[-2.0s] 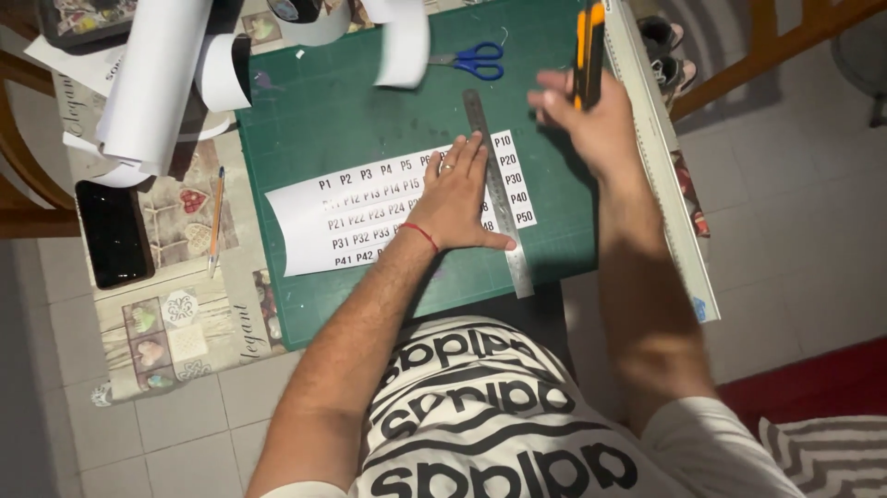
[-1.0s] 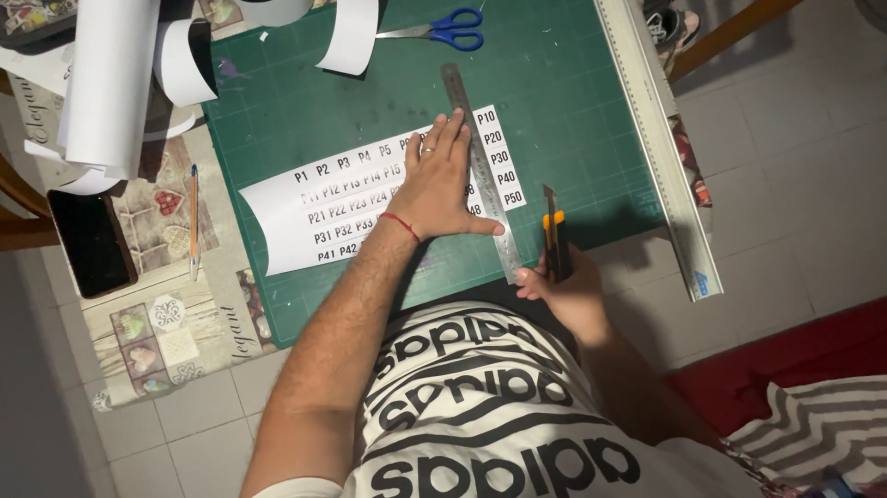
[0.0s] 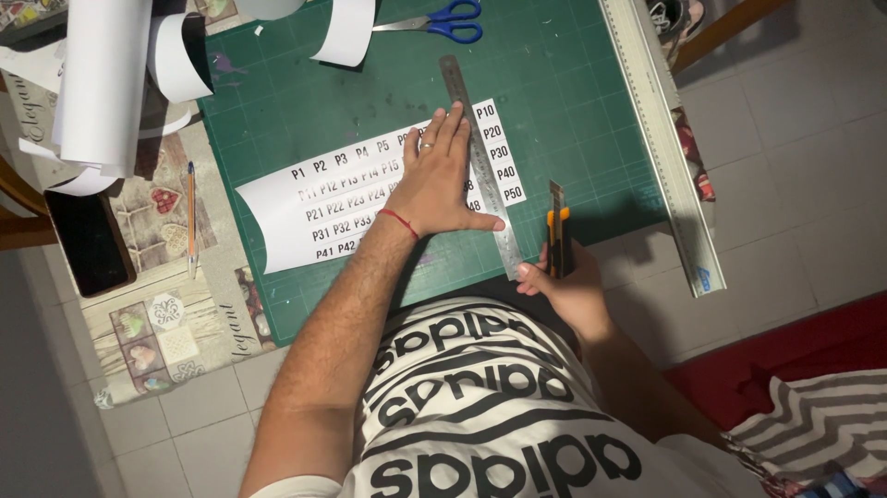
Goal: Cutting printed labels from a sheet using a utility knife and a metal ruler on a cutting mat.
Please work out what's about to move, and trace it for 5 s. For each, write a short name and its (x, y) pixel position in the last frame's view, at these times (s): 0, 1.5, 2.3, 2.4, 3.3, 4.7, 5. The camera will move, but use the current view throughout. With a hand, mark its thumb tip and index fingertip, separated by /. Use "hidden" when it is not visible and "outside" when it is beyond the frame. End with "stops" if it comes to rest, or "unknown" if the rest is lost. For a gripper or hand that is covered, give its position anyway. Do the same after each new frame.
black and orange utility knife: (560, 232) (560, 233) (559, 231) (559, 231) (559, 231) (494, 186) (578, 120)
short metal ruler: (481, 167) (481, 169) (481, 169) (483, 169) (482, 171) (329, 186) (329, 186)
left hand: (512, 232)/(466, 126) (511, 232)/(466, 127) (509, 233)/(468, 127) (509, 232)/(467, 127) (503, 213)/(453, 111) (326, 254)/(289, 205) (325, 253)/(289, 203)
right hand: (522, 264)/(538, 261) (524, 263)/(539, 261) (520, 263)/(539, 260) (519, 264)/(538, 260) (521, 265)/(541, 257) (484, 208)/(498, 183) (578, 146)/(599, 119)

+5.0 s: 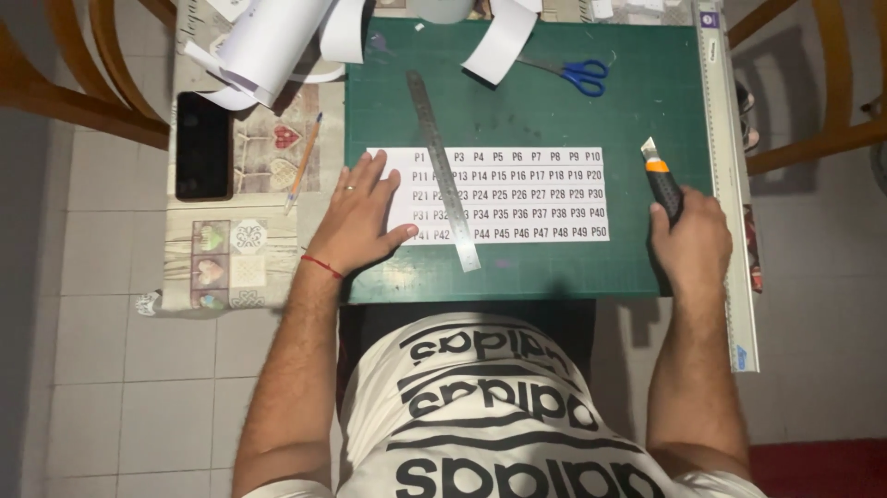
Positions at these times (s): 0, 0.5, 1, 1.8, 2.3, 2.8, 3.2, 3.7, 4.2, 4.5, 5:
short metal ruler: (443, 170) (441, 172) (397, 177) (467, 183) (509, 184) (544, 183) (563, 183) (573, 184) stops
left hand: (416, 228)/(397, 173) (391, 237)/(396, 173) (398, 251)/(389, 164) (394, 248)/(386, 166) (391, 247)/(385, 166) (392, 248)/(385, 165) (391, 248)/(385, 165) (418, 213)/(420, 166) (581, 243)/(568, 157) stops
right hand: (659, 207)/(681, 191) (445, 232)/(434, 171) (390, 244)/(385, 180) (463, 248)/(458, 183) (506, 249)/(500, 186) (540, 250)/(535, 186) (560, 249)/(554, 187) (570, 250)/(560, 186) (568, 250)/(563, 200) (570, 270)/(572, 238) (579, 275)/(578, 256)

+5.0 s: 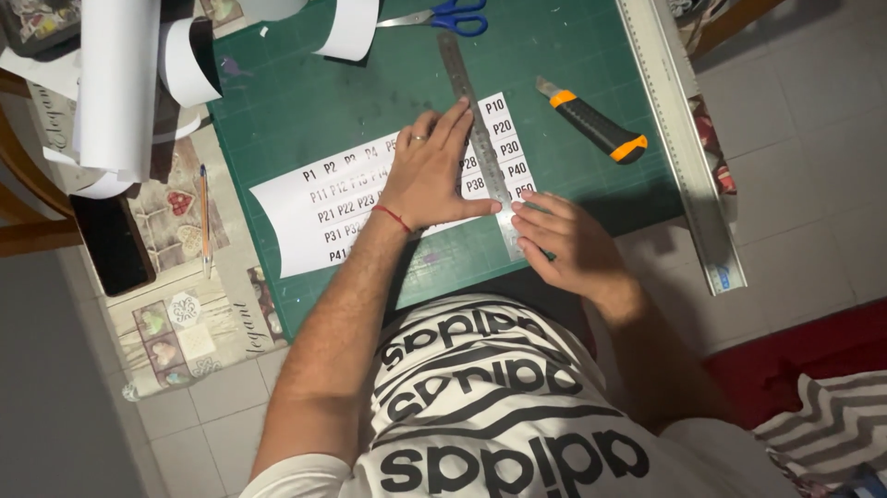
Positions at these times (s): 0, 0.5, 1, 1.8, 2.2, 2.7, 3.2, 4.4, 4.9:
right hand: (518, 243)/(509, 224) (523, 241)/(514, 223) (522, 240)/(516, 223) (522, 240)/(515, 220) (524, 238)/(515, 222) (524, 237)/(516, 221) (514, 246)/(518, 204) stops

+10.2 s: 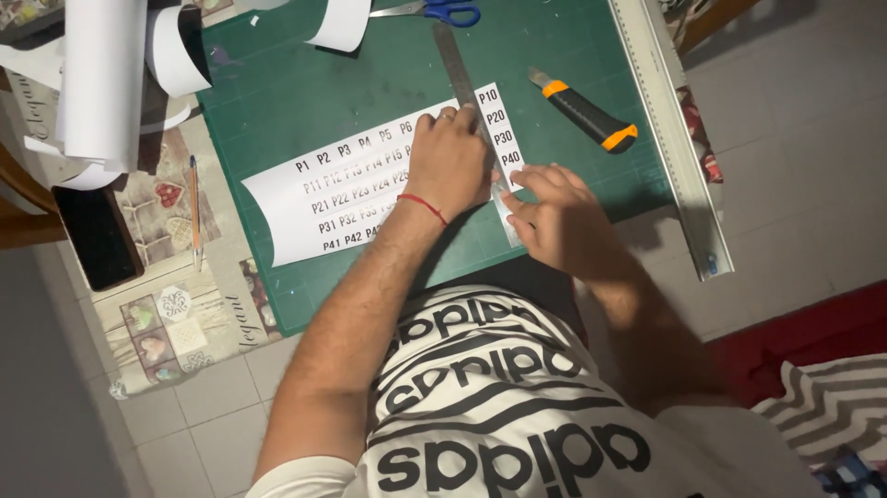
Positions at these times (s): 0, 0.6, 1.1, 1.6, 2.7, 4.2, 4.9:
black and orange utility knife: (582, 112) (580, 111) (514, 122) (503, 126) (508, 148) (521, 193) (529, 213)
left hand: (488, 164)/(484, 140) (499, 184)/(477, 125) (503, 193)/(476, 124) (504, 188)/(479, 119) (505, 189)/(479, 127) (505, 189)/(477, 124) (504, 187)/(479, 119)
right hand: (512, 222)/(506, 204) (576, 147)/(603, 100) (518, 135)/(520, 94) (505, 144)/(505, 105) (512, 172)/(515, 132) (525, 220)/(526, 179) (535, 245)/(537, 198)

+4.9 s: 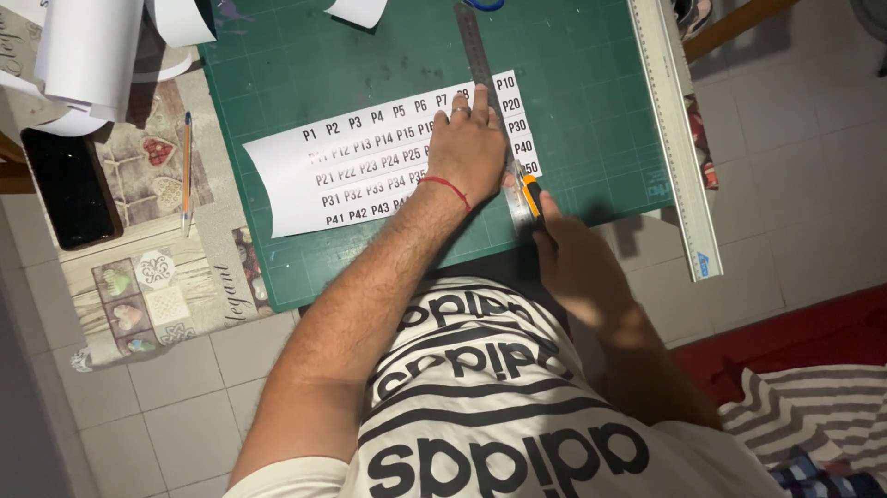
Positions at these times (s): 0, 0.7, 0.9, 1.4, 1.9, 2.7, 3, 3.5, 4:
black and orange utility knife: (536, 205) (543, 226) (545, 228) (561, 223) (546, 219) (521, 221) (515, 223) (504, 239) (495, 246)
short metal ruler: (495, 122) (496, 120) (498, 120) (496, 124) (481, 131) (475, 132) stops
left hand: (509, 179)/(490, 108) (513, 181)/(489, 108) (513, 182)/(488, 109) (516, 180)/(485, 110) (502, 188)/(476, 130) (493, 194)/(474, 114) (489, 195)/(473, 113) (490, 187)/(468, 114) (492, 186)/(470, 112)
right hand: (540, 236)/(544, 191) (545, 262)/(552, 216) (547, 265)/(554, 217) (548, 241)/(563, 223) (528, 234)/(549, 227) (510, 240)/(535, 224) (506, 238)/(531, 222) (499, 247)/(511, 235) (509, 251)/(513, 234)

